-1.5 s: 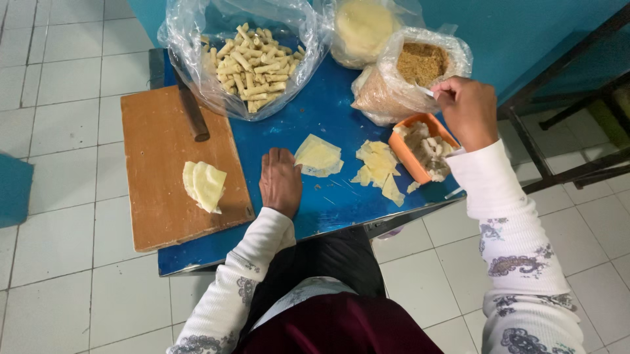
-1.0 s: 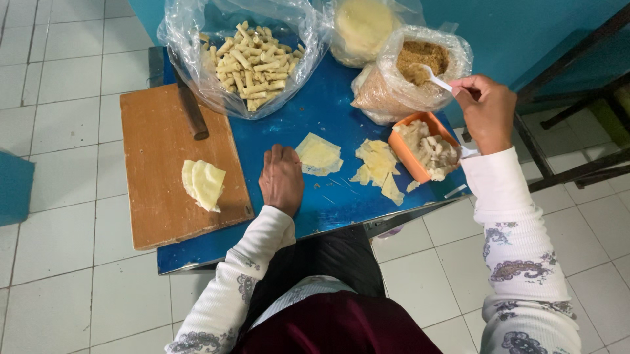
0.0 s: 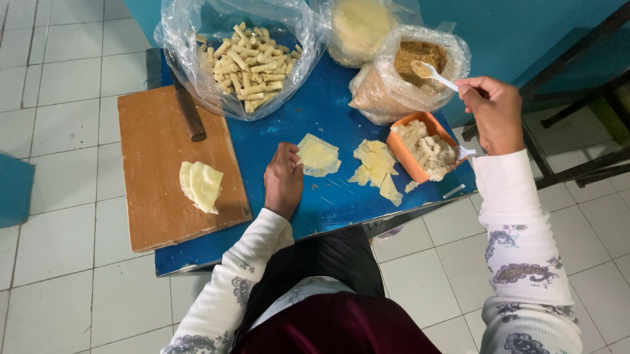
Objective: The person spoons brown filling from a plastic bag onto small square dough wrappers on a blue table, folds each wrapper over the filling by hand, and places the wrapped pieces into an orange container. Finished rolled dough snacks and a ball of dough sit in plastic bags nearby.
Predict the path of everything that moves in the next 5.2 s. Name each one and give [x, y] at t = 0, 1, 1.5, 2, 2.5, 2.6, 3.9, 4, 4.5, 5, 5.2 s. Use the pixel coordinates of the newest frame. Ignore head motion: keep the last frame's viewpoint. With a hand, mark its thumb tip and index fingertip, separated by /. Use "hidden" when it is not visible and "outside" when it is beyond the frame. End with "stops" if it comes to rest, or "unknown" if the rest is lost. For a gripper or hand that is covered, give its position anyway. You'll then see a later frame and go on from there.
white plastic filling spoon: [436, 76] [326, 161] [409, 96] [423, 77] stops
left hand: [303, 161]/[297, 142] [305, 156]/[297, 137] [313, 159]/[306, 140] [315, 171]/[312, 147] [319, 174]/[317, 151] [319, 175]/[318, 151] [325, 179]/[318, 153] [324, 178]/[318, 155] [316, 152]/[315, 146] stops
right hand: [459, 86]/[455, 81] [354, 156]/[351, 155] [436, 110]/[432, 105] [346, 164]/[345, 154] [340, 162]/[341, 151] [337, 165]/[342, 154] [328, 170]/[329, 163] [326, 166]/[328, 160] [321, 154]/[318, 150] [315, 164]/[318, 156] [314, 157]/[314, 151]

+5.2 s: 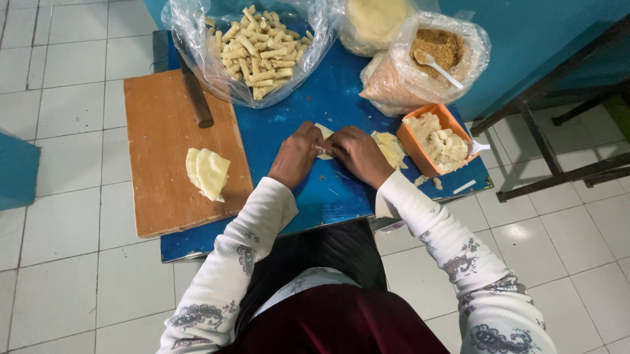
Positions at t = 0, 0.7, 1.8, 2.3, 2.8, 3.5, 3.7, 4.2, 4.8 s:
white plastic filling spoon: [437, 68] [437, 68] [437, 68] [437, 68] [438, 67] [454, 67] [432, 82] [329, 168] [332, 166]
thin dough wrapper: [323, 144] [322, 142] [325, 122] hidden hidden hidden hidden hidden hidden
thin dough wrapper: hidden hidden [327, 144] [331, 142] [321, 164] stops
left hand: [329, 141]/[325, 137] [323, 146]/[324, 136] [315, 144]/[300, 132] [325, 118]/[321, 118] [308, 164]/[304, 143] [301, 176]/[292, 153] [301, 175]/[293, 155] [300, 175]/[298, 166] [294, 167]/[293, 174]
right hand: [321, 148]/[321, 141] [331, 148]/[325, 140] [318, 122]/[306, 91] [444, 26]/[436, 15] [453, 72]/[456, 67] [475, 81]/[472, 75] [457, 100]/[454, 93] [355, 170]/[355, 167] [359, 165]/[357, 161]

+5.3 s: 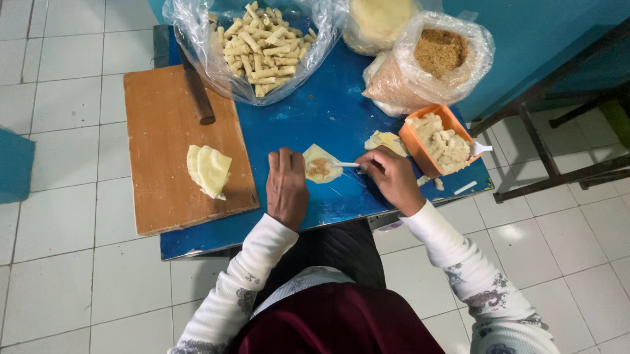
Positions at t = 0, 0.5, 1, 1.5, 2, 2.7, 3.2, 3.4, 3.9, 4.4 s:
white plastic filling spoon: [338, 164] [433, 84] [436, 75] stops
thin dough wrapper: [321, 164] [322, 164] [320, 165] [320, 165] [319, 164] [319, 164] [318, 162] [318, 160] [318, 162] [316, 151]
left hand: [291, 172]/[298, 163] [300, 162]/[301, 160] [305, 171]/[301, 155] [308, 172]/[308, 156] [323, 188]/[319, 164] [316, 164]/[316, 167] [317, 164]/[314, 164] [317, 160]/[312, 165] [316, 167]/[310, 163] [304, 171]/[296, 157]
right hand: [363, 165]/[361, 161] [460, 103]/[456, 97] [345, 170]/[346, 161] [339, 171]/[336, 165] [335, 172]/[333, 168] [327, 175]/[327, 166] [321, 170]/[323, 163] [321, 166]/[322, 161] [328, 170]/[322, 157] [326, 146]/[303, 123]

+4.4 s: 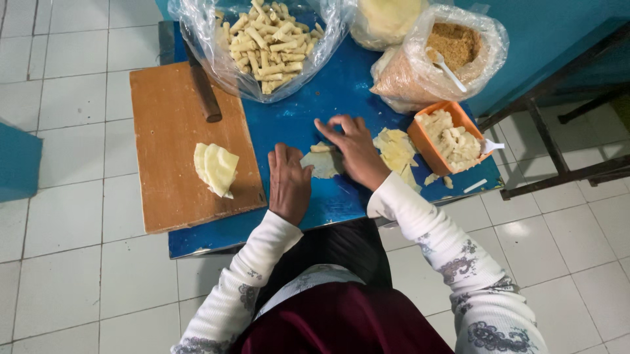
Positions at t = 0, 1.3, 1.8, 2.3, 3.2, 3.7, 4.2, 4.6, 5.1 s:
white plastic filling spoon: [447, 70] [441, 67] [455, 76] [467, 66] [335, 167] [445, 79] stops
left hand: [310, 169]/[302, 155] [326, 154]/[319, 144] [303, 173]/[299, 154] [303, 180]/[293, 155] [309, 173]/[299, 149] [317, 176]/[306, 153] [330, 189]/[326, 160] [332, 189]/[324, 160] [324, 185]/[322, 169]
right hand: [333, 143]/[309, 120] [449, 83]/[455, 77] [472, 85]/[470, 76] [488, 84]/[485, 75] [364, 163]/[360, 159] [475, 103]/[471, 99] [349, 173]/[350, 162] [340, 174]/[334, 163] [332, 167]/[333, 163]

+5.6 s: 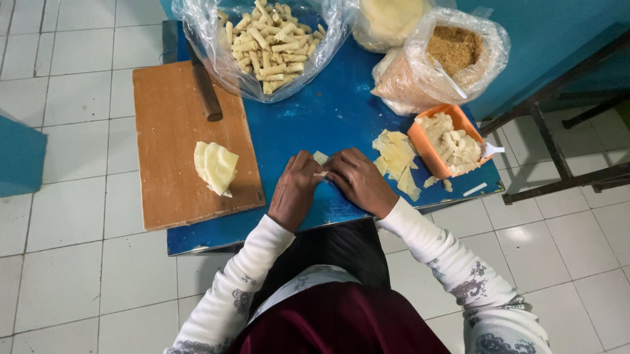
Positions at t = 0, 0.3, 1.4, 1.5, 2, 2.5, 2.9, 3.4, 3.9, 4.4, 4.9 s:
thin dough wrapper: [321, 169] [321, 167] [316, 161] [315, 159] [315, 147] [302, 141] [325, 170] [334, 180] [335, 188] [334, 192] hidden
left hand: [322, 177]/[318, 172] [322, 170]/[317, 170] [310, 173]/[307, 160] [289, 170]/[283, 161] [216, 163]/[192, 158] [275, 163]/[256, 134] [323, 174]/[322, 165] [332, 186]/[331, 178] [334, 190]/[332, 185] [331, 195]/[330, 187] [214, 156]/[196, 151]
right hand: [328, 175]/[326, 167] [328, 175]/[329, 168] [336, 173]/[323, 156] [334, 165]/[318, 147] [318, 153]/[300, 120] [310, 141]/[299, 118] [395, 153]/[388, 137] [438, 167]/[442, 161] [357, 198]/[342, 181] [340, 201]/[347, 168] [279, 99]/[275, 75]

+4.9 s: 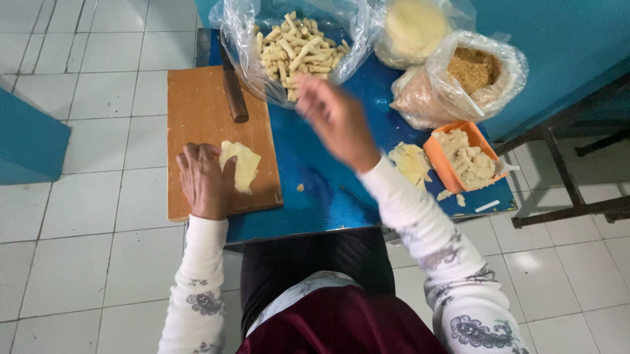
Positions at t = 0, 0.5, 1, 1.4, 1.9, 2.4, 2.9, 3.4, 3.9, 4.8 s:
stack of pale yellow dough wrappers: [238, 165] [306, 169] [313, 177] [320, 175] [317, 179] [304, 178] [319, 177] [322, 182] [302, 180] [296, 173]
thin dough wrapper: hidden hidden [347, 139] [342, 153] [342, 153] hidden hidden hidden hidden hidden
thin dough wrapper: hidden hidden hidden hidden [347, 171] [342, 155] [344, 153] [344, 153] hidden hidden
thin dough wrapper: hidden hidden hidden hidden hidden hidden hidden [346, 171] [343, 156] [343, 155]
left hand: [233, 157]/[218, 151] [296, 167]/[298, 168] [300, 177]/[297, 175] [309, 179]/[306, 177] [298, 180]/[296, 177] [291, 180]/[288, 177] [309, 180]/[306, 178] [302, 183]/[302, 179] [286, 183]/[284, 181] [277, 182]/[279, 179]
right hand: [302, 106]/[300, 84] [309, 171]/[313, 159] [354, 149]/[350, 144] [332, 181]/[335, 170] [360, 161]/[357, 161] [350, 167]/[346, 159] [330, 184]/[334, 167] [358, 166]/[353, 163] [350, 171]/[348, 165] [343, 181]/[342, 166]

